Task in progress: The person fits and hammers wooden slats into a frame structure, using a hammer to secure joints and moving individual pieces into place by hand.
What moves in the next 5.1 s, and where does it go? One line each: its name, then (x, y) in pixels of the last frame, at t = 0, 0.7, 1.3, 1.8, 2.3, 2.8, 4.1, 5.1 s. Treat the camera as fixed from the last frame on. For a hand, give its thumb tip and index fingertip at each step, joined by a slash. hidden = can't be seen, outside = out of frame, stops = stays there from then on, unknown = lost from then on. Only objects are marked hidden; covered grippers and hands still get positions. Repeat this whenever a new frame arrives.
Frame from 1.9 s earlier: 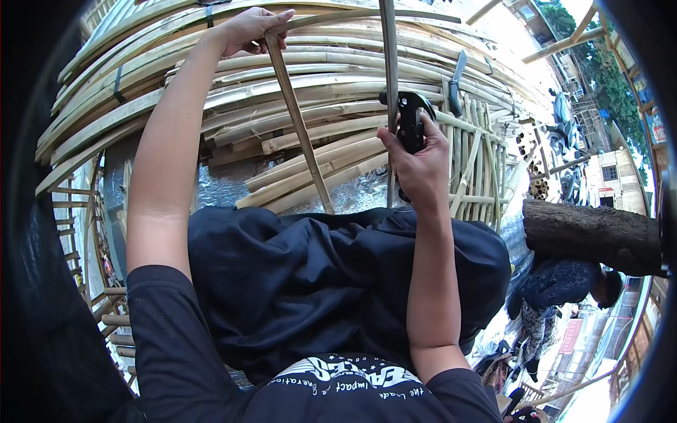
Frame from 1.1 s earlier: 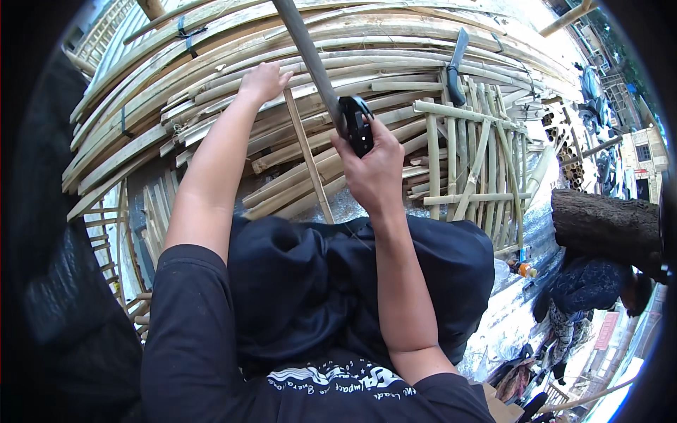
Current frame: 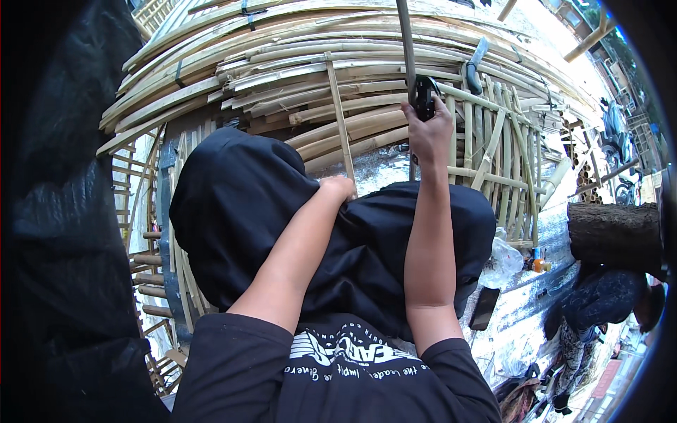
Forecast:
black claw hammer: (424, 98) (398, 85) (384, 94) (369, 73) (364, 104) (369, 107) (361, 108) (359, 108)
gray-green bamboo slat: (410, 79) (383, 69) (369, 84) (361, 71) (358, 102) (361, 108) (355, 109) (354, 111)
tan bamboo slat: (342, 125) (353, 118) (347, 117) (356, 120) (354, 127) (356, 127) (357, 133) (358, 135)
left hand: (358, 197)/(346, 188) (367, 164)/(359, 162) (334, 93)/(331, 91) (355, 182)/(363, 175) (342, 211)/(353, 200) (341, 202)/(350, 195) (343, 198)/(349, 190) (349, 214)/(361, 212)
right hand: (404, 102)/(414, 103) (379, 90)/(390, 91) (370, 100)/(379, 98) (355, 79)/(369, 81) (356, 111)/(369, 109) (355, 115)/(380, 109) (352, 116)/(369, 109) (351, 118)/(363, 115)

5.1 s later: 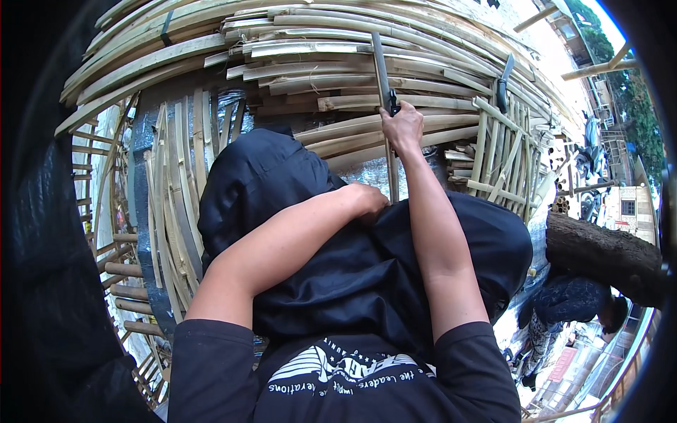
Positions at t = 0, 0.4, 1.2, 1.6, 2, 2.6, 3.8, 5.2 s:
black claw hammer: (394, 103) (395, 102) (394, 102) (393, 103) (393, 105) (394, 110) (394, 112) (401, 46)
tan bamboo slat: (387, 132) (386, 134) (386, 135) (384, 134) (384, 125) (384, 121) (383, 124) (385, 117)
left hand: (372, 219)/(380, 214) (374, 220)/(382, 215) (374, 220)/(381, 214) (372, 220)/(380, 214) (374, 102)/(367, 103) (389, 84)/(381, 87) (384, 85)/(379, 86) (390, 86)/(386, 90)
right hand: (383, 112)/(394, 111) (384, 109)/(397, 108) (383, 111)/(394, 111) (381, 109)/(394, 111) (382, 111)/(395, 112) (381, 116)/(395, 118) (381, 116)/(394, 118) (397, 53)/(407, 51)

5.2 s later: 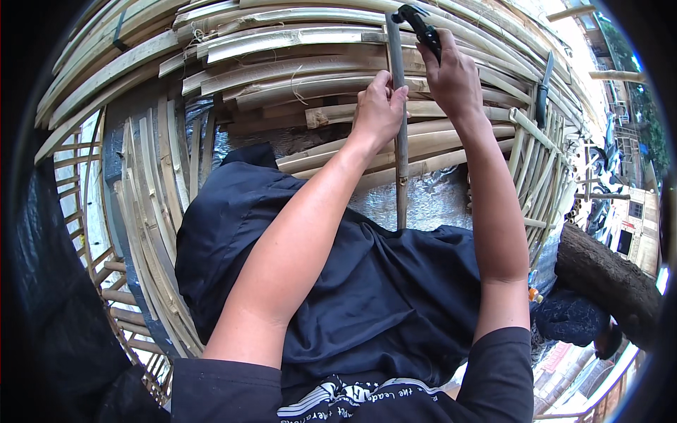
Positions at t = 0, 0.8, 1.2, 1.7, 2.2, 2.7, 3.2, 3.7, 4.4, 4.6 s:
black claw hammer: (425, 33) (421, 32) (417, 35) (424, 35) (441, 39) (459, 38) (422, 43) (421, 47) (441, 35) (424, 38)
right hand: (419, 43)/(433, 41) (412, 40)/(427, 38) (412, 43)/(429, 37) (418, 44)/(434, 39) (431, 36)/(441, 28) (443, 32)/(454, 26) (426, 39)/(434, 33) (415, 50)/(424, 44) (441, 48)/(445, 34) (410, 39)/(425, 28)

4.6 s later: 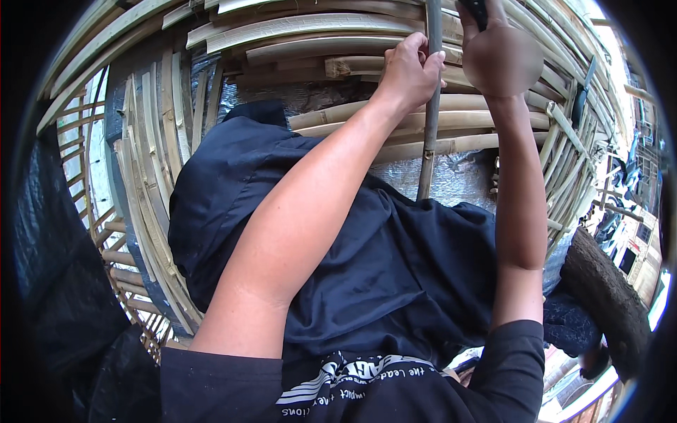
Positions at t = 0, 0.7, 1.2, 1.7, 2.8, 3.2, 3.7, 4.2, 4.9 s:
black claw hammer: (475, 11) (515, 24) (522, 23) (470, 17) (480, 11) (497, 9) (586, 65) (537, 39) (541, 44)
right hand: (460, 8)/(477, 0) (479, 11)/(488, 4) (477, 19)/(497, 22) (468, 25)/(491, 24) (471, 26)/(494, 26) (480, 23)/(500, 22) (504, 27)/(527, 31) (483, 30)/(502, 34) (509, 53)/(529, 57)

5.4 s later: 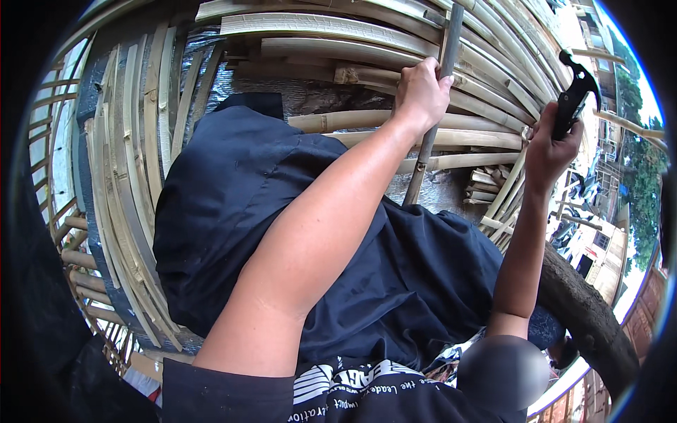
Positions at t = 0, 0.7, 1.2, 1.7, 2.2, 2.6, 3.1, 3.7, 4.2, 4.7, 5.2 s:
black claw hammer: (572, 97) (479, 67) (490, 55) (495, 70) (553, 103) (477, 70) (480, 72) (473, 46) (481, 49) (479, 43) (490, 49)
right hand: (545, 102)/(548, 111) (468, 77)/(477, 83) (485, 71)/(497, 75) (490, 85)/(500, 88) (505, 88)/(511, 92) (481, 83)/(493, 88) (482, 80)/(494, 85) (467, 56)/(480, 61) (485, 54)/(497, 59) (480, 52)/(488, 60) (480, 60)/(489, 62)

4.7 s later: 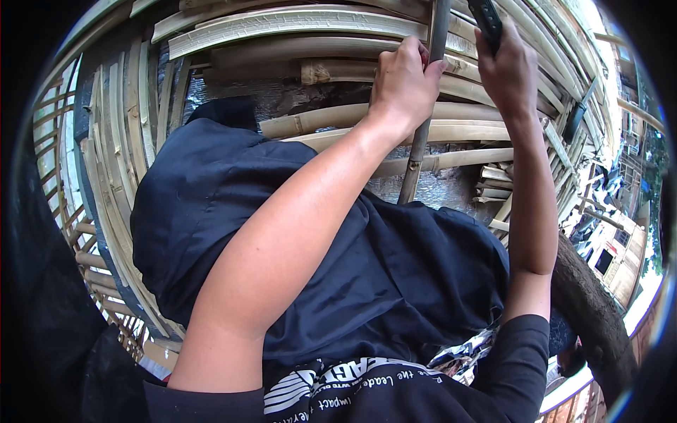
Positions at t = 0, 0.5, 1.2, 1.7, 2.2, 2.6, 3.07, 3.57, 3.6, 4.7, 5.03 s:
black claw hammer: (486, 18) (500, 26) (512, 30) (542, 46) (540, 39) (544, 44) (530, 34) (559, 81) (560, 82) (485, 31) (566, 43)
gray-green bamboo slat: (432, 89) (431, 89) (425, 91) (434, 94) (433, 85) (434, 95) (440, 86) (467, 74) (467, 74) (438, 87) (434, 89)
tan bamboo slat: hidden hidden hidden hidden hidden hidden (433, 94) (457, 73) (456, 74) (431, 87) (427, 90)
left hand: (444, 63)/(425, 65) (445, 65)/(425, 67) (440, 65)/(423, 68) (441, 64)/(428, 67) (440, 61)/(428, 63) (442, 65)/(431, 68) (452, 66)/(440, 66) (468, 68)/(457, 66) (468, 68)/(457, 67) (443, 78)/(421, 89) (439, 74)/(435, 99)
right hand: (487, 30)/(499, 39) (488, 40)/(501, 41) (494, 42)/(507, 42) (497, 34)/(512, 37) (496, 39)/(510, 38) (499, 42)/(513, 39) (508, 51)/(518, 56) (528, 88)/(537, 108) (529, 89)/(538, 108) (484, 47)/(502, 55) (533, 46)/(538, 61)

